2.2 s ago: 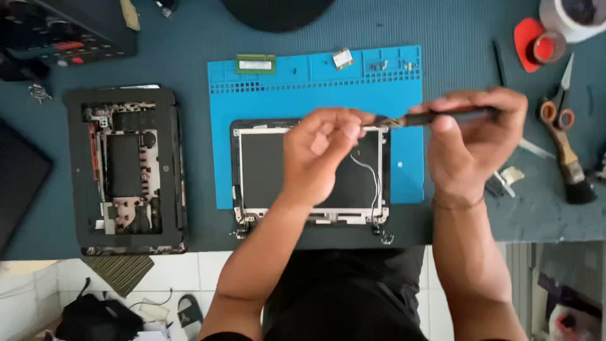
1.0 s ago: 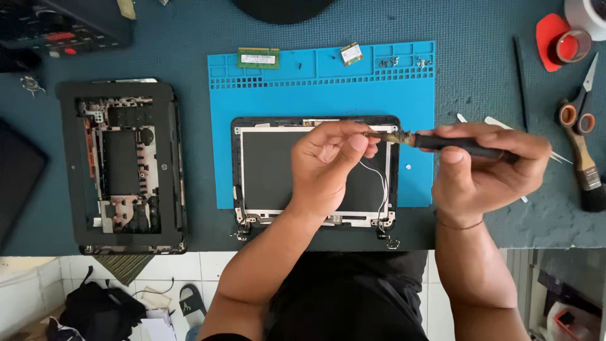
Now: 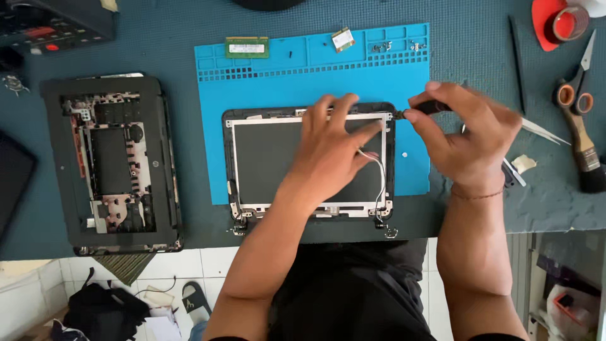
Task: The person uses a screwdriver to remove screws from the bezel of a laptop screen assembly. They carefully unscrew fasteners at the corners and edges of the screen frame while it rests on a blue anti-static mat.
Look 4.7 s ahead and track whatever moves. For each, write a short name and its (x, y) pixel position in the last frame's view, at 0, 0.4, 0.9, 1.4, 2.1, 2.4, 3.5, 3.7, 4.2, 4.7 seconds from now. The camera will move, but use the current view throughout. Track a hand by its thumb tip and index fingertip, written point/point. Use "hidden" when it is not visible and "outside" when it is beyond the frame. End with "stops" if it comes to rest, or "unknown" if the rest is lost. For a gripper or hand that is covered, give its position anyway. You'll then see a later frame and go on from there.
black and red screwdriver: (424, 108) (419, 108) (414, 107) (412, 115) (412, 111) (416, 114) (414, 114) (414, 113) (404, 117) (406, 114)
left hand: (371, 156)/(379, 124) (376, 158)/(384, 124) (375, 160)/(385, 126) (374, 161)/(386, 125) (377, 169)/(385, 125) (378, 170)/(387, 124) stops
right hand: (408, 107)/(429, 89) (400, 105)/(419, 92) (406, 106)/(415, 88) (405, 118)/(414, 100) (420, 111)/(420, 87) (406, 113)/(420, 105) (412, 116)/(429, 112) (408, 116)/(435, 110) (412, 122)/(410, 97) (400, 115)/(431, 116)

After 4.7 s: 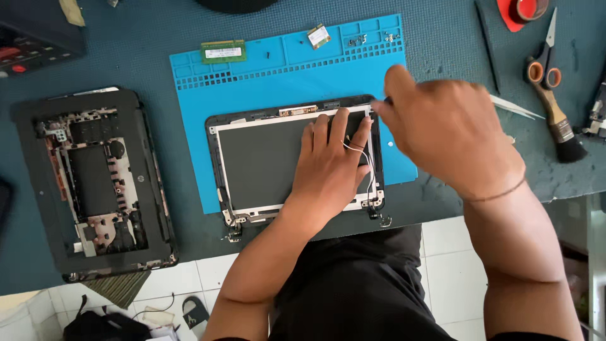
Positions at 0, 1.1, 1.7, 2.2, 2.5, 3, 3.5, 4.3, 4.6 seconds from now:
black and red screwdriver: (386, 102) (388, 102) (394, 95) (389, 99) (433, 105) (429, 162) (426, 168) (442, 174) (454, 193)
left hand: (365, 165)/(365, 121) (365, 166)/(365, 122) (366, 165)/(367, 121) (364, 168)/(366, 121) (357, 159)/(361, 118) (401, 168)/(403, 146) (388, 156)/(390, 165) (389, 158)/(391, 152) (393, 173)/(395, 167)
right hand: (381, 104)/(411, 102) (398, 105)/(396, 78) (395, 99)/(412, 91) (380, 101)/(402, 91) (435, 94)/(456, 100) (447, 166)/(448, 161) (429, 173)/(441, 170) (469, 191)/(464, 181) (478, 213)/(486, 201)

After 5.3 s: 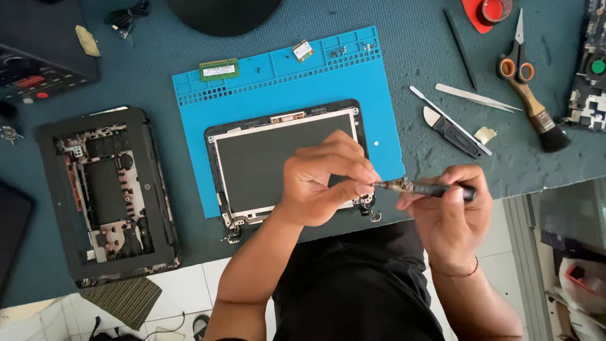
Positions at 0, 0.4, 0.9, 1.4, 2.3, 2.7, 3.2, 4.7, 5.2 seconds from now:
black and red screwdriver: (426, 189) (445, 190) (413, 197) (409, 200) (413, 196) (404, 197) (394, 199) (380, 203) (382, 202)
left hand: (369, 188)/(369, 179) (361, 176)/(348, 151) (355, 216)/(349, 206) (354, 210)/(347, 207) stops
right hand: (456, 189)/(446, 186) (450, 192)/(474, 183) (413, 197)/(423, 191) (410, 198)/(419, 193) (416, 195)/(425, 192) (404, 197)/(410, 191) (395, 198)/(400, 194) (384, 208)/(395, 201) (376, 204)/(407, 203)

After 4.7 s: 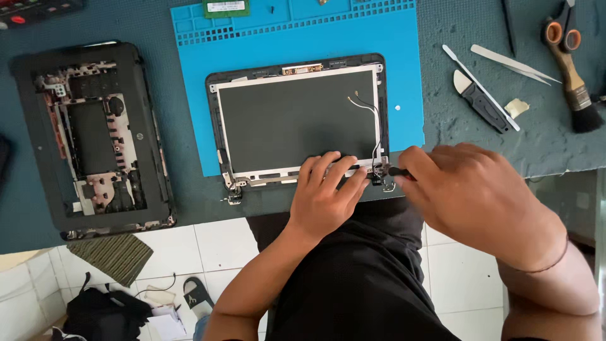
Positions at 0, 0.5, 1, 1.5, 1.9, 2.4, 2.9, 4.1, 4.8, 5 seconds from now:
black and red screwdriver: (400, 171) (402, 171) (402, 173) (402, 172) (402, 175) (402, 169) (399, 156) (422, 165) (401, 169) (401, 177)
laptop screen assembly: (297, 120) (297, 120) (297, 120) (297, 120) (297, 120) (295, 118) (297, 103) stops
left hand: (365, 175)/(361, 172) (365, 176)/(362, 171) (366, 178)/(362, 170) (365, 176)/(361, 171) (365, 176)/(361, 171) (365, 169)/(362, 167) (354, 160)/(357, 159) (363, 184)/(351, 158) (363, 174)/(366, 169) (364, 181)/(363, 175)
right hand: (403, 177)/(417, 171) (395, 173)/(430, 173) (388, 178)/(438, 178) (404, 183)/(410, 155) (395, 182)/(414, 166) (406, 174)/(406, 158) (395, 159)/(423, 165) (440, 157)/(438, 157) (404, 174)/(411, 168) (400, 180)/(407, 175)

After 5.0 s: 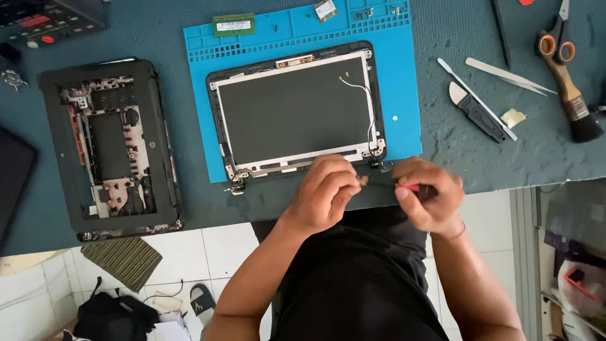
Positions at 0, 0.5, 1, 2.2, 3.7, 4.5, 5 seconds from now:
black and red screwdriver: (396, 185) (408, 180) (407, 180) (408, 174) (408, 174) (445, 142) (415, 141)
left hand: (359, 187)/(359, 182) (353, 180)/(353, 178) (354, 183)/(351, 183) (354, 185)/(349, 187) (354, 183)/(347, 184) (363, 173)/(357, 159) (354, 167)/(362, 156)
right hand: (395, 187)/(402, 182) (425, 177)/(433, 176) (421, 179)/(431, 177) (440, 165)/(424, 165) (434, 159)/(423, 169) (451, 150)/(480, 131) (415, 143)/(415, 116)

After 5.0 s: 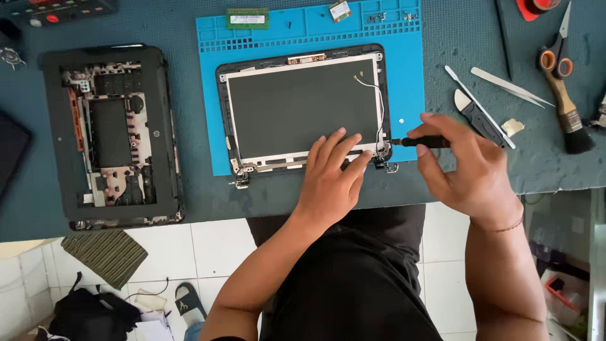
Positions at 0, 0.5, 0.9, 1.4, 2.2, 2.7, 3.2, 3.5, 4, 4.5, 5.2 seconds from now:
black and red screwdriver: (426, 141) (404, 136) (405, 141) (408, 141) (411, 137) (406, 138) (403, 137) (406, 138) (409, 136) (409, 137) (403, 139)
right hand: (425, 144)/(428, 117) (398, 144)/(399, 120) (382, 137)/(415, 138) (387, 135)/(416, 141) (394, 126)/(427, 139) (406, 139)/(412, 125) (409, 140)/(409, 119) (387, 134)/(428, 139) (398, 127)/(432, 136) (402, 132)/(435, 132) (389, 140)/(424, 135)

